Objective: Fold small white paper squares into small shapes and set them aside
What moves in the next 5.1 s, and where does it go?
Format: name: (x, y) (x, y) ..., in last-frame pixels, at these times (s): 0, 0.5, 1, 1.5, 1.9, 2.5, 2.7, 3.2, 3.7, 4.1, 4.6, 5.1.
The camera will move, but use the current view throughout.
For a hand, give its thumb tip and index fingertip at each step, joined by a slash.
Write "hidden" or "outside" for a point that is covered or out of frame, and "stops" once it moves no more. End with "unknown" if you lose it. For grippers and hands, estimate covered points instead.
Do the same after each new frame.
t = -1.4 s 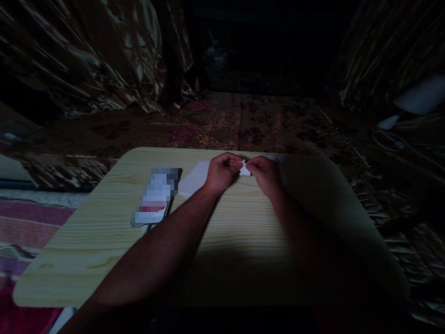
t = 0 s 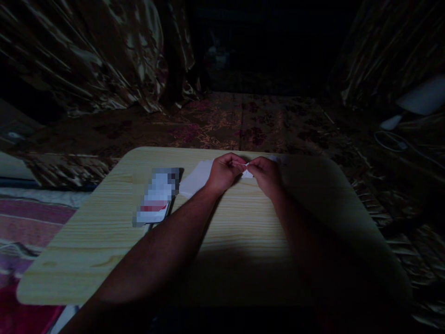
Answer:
small white folded paper star: (247, 171) (247, 166) (244, 163) (242, 163) (242, 162) (242, 163) (242, 163) (241, 164) (242, 164) (243, 164) (245, 167) (246, 167)
left hand: (250, 167)/(244, 165) (250, 168)/(244, 160) (246, 165)/(241, 156) (246, 166)/(241, 157) (245, 166)/(241, 157) (243, 164)/(240, 157) (242, 161)/(240, 157) (245, 163)/(239, 159) (245, 164)/(238, 160) (247, 167)/(244, 158) (248, 170)/(248, 157) (249, 172)/(249, 157)

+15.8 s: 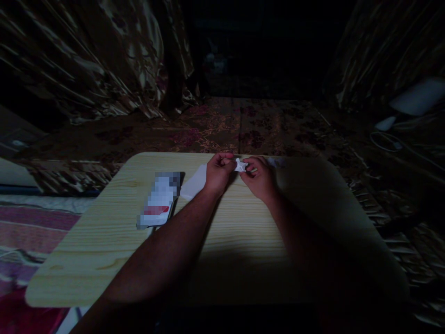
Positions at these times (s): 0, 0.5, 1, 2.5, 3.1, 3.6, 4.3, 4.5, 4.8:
left hand: (237, 163)/(231, 157) (236, 163)/(230, 157) (240, 166)/(236, 157) (242, 164)/(238, 163) (237, 163)/(233, 162) (236, 163)/(231, 162) (240, 164)/(237, 162) stops
right hand: (244, 172)/(242, 163) (243, 173)/(242, 165) (244, 170)/(247, 163) (248, 171)/(247, 172) (240, 171)/(245, 164) stops

